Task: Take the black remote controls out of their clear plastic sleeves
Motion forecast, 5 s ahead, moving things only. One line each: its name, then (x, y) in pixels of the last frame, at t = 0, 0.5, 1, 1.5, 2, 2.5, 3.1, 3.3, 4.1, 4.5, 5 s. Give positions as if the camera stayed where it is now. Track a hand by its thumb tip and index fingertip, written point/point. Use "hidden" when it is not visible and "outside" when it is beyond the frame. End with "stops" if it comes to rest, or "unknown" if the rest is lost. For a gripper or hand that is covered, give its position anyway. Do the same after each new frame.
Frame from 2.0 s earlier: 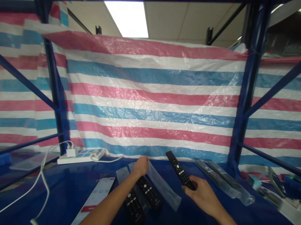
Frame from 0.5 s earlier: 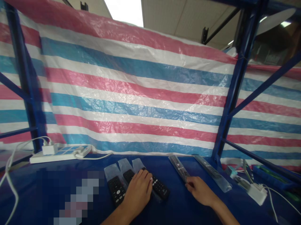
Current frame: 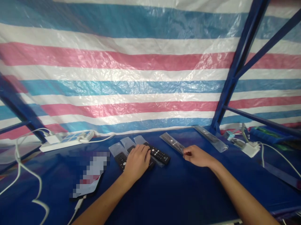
black remote control: (174, 144) (174, 147) (172, 147) (173, 146) (173, 148) (173, 147) (171, 141) (171, 140) (172, 135) (175, 142) (182, 134)
clear plastic sleeve: (174, 144) (177, 144) (174, 145) (175, 144) (175, 146) (175, 146) (171, 139) (171, 138) (169, 127) (163, 115) (156, 129)
left hand: (148, 150)/(149, 150) (148, 149)/(149, 149) (158, 137)/(156, 139) (157, 137)/(158, 139) (157, 139)/(159, 138) (159, 137)/(159, 139) (156, 126)/(159, 125) (156, 124)/(158, 125) (161, 108)/(161, 112) (156, 94)/(158, 98) (142, 115)/(143, 118)
right hand: (185, 156)/(189, 160) (182, 150)/(192, 156) (186, 141)/(197, 149) (186, 141)/(196, 148) (185, 142)/(195, 149) (186, 141)/(196, 149) (186, 144)/(194, 152) (185, 143)/(194, 152) (179, 156)/(182, 150) (179, 156)/(183, 155) (188, 143)/(191, 146)

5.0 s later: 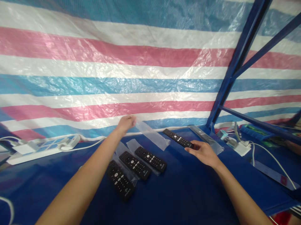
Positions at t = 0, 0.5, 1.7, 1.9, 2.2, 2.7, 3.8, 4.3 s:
black remote control: (180, 140) (165, 149) (168, 148) stops
clear plastic sleeve: (151, 134) (156, 148) (158, 143) stops
black remote control: (204, 136) (204, 136) (180, 142) (182, 145) (183, 147) (184, 148) (185, 141) (193, 128)
clear plastic sleeve: (206, 139) (206, 139) (180, 144) (183, 148) (185, 149) (185, 149) (179, 118) (168, 136)
left hand: (135, 117)/(136, 120) (143, 135)/(145, 138) (164, 134)/(164, 136) (168, 132)/(167, 133) (168, 135)/(167, 132) (168, 134)/(170, 135) (172, 94)/(174, 97) (150, 125)/(153, 128)
right hand: (185, 148)/(189, 150) (172, 158)/(178, 160) (185, 151)/(194, 159) (187, 147)/(197, 156) (189, 146)/(198, 155) (191, 144)/(199, 154) (187, 155)/(193, 156) (195, 141)/(200, 145)

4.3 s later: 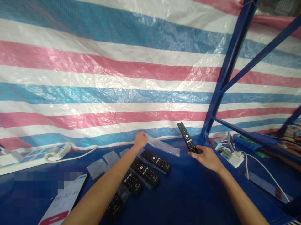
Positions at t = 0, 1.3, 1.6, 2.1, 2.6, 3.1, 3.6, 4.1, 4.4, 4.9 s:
black remote control: (187, 138) (185, 145) (187, 149) (197, 149) (192, 155) (189, 155) (185, 155) (183, 151) (181, 152) (181, 148)
clear plastic sleeve: (163, 146) (158, 145) (158, 145) (157, 143) (157, 145) (155, 145) (153, 143) (152, 140) stops
left hand: (145, 135)/(148, 137) (181, 152)/(175, 149) (172, 151)/(173, 152) (168, 147)/(168, 148) (167, 149)/(168, 150) (165, 149)/(167, 150) (163, 151)/(165, 152) (159, 147)/(161, 147) (159, 146)/(161, 148) (158, 146)/(158, 148)
right hand: (189, 152)/(194, 156) (189, 152)/(192, 153) (190, 158)/(194, 156) (202, 155)/(202, 155) (198, 162)/(198, 160) (194, 161)/(195, 161) (188, 161)/(189, 159) (187, 157)/(189, 158) (184, 160)/(187, 160) (185, 155)/(188, 158)

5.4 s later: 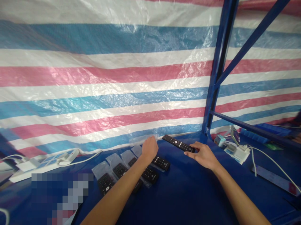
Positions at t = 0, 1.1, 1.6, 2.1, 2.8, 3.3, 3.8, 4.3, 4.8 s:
black remote control: (179, 144) (184, 142) (180, 151) (178, 151) (175, 149) (174, 152) (174, 152) (173, 150) (170, 152)
clear plastic sleeve: (145, 139) (152, 132) (155, 137) (147, 139) (144, 140) (140, 143) (150, 138) (151, 140) (159, 148)
left hand: (153, 141)/(154, 141) (156, 146)/(158, 145) (158, 145)/(159, 146) (157, 146)/(159, 148) (157, 147)/(159, 148) (158, 144)/(156, 145) (159, 147)/(162, 147) (162, 149)/(165, 150) (172, 154)/(176, 157)
right hand: (185, 151)/(189, 152) (189, 149)/(193, 151) (188, 158)/(191, 158) (185, 157)/(188, 158) (181, 156)/(186, 158) (179, 158)/(182, 157) (178, 159)/(180, 156) (177, 157)/(180, 157) (178, 159)/(180, 159)

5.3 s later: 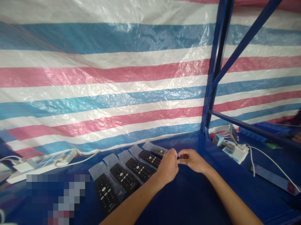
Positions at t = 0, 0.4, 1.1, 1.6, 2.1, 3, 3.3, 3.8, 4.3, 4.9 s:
black remote control: (151, 159) (151, 159) (151, 159) (151, 159) (138, 162) (160, 153) (161, 154) (162, 153) (161, 153) (157, 152)
clear plastic sleeve: (142, 155) (142, 155) (142, 155) (142, 155) (142, 155) (142, 158) (141, 158) (141, 157) (135, 155) (133, 152)
black remote control: (166, 153) (166, 154) (179, 146) (190, 141) stops
clear plastic sleeve: (159, 151) (170, 155) (177, 145) (188, 140) (192, 144) stops
left hand: (175, 156)/(179, 159) (188, 176)/(192, 176) (171, 206)/(178, 210) (172, 207)/(177, 210) (176, 203)/(175, 208) (163, 168)/(161, 167) (157, 170)/(160, 171) (155, 168)/(159, 165) (154, 164)/(157, 163) (146, 155)/(148, 154)
right hand: (179, 160)/(178, 161) (191, 156)/(188, 152) (184, 151)/(188, 152) (191, 144)/(197, 144) (156, 168)/(163, 165) (172, 159)/(176, 160) (171, 162)/(176, 159) (171, 162)/(176, 159) (173, 161)/(177, 158) (176, 159)/(181, 162)

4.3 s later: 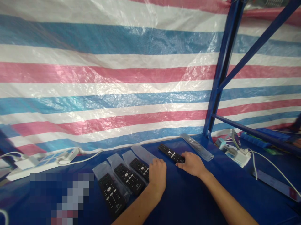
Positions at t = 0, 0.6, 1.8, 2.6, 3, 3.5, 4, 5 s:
black remote control: (172, 154) (175, 153) (171, 165) (164, 161) (161, 161) (160, 161) (183, 146) (185, 148)
clear plastic sleeve: (146, 155) (143, 152) (145, 154) (151, 154) (159, 159) (158, 161) (182, 145) (186, 149)
left hand: (159, 166)/(161, 164) (151, 156)/(153, 155) (156, 161)/(159, 162) (162, 160)/(166, 163) (173, 170)/(178, 167) (179, 217)/(178, 207) (176, 213)/(178, 213) (145, 186)/(148, 187)
right hand: (177, 163)/(181, 160) (182, 161)/(187, 164) (180, 173)/(185, 172) (173, 168)/(174, 167) (177, 164)/(176, 167) (165, 167)/(170, 162) (185, 151)/(191, 152) (152, 184)/(158, 180)

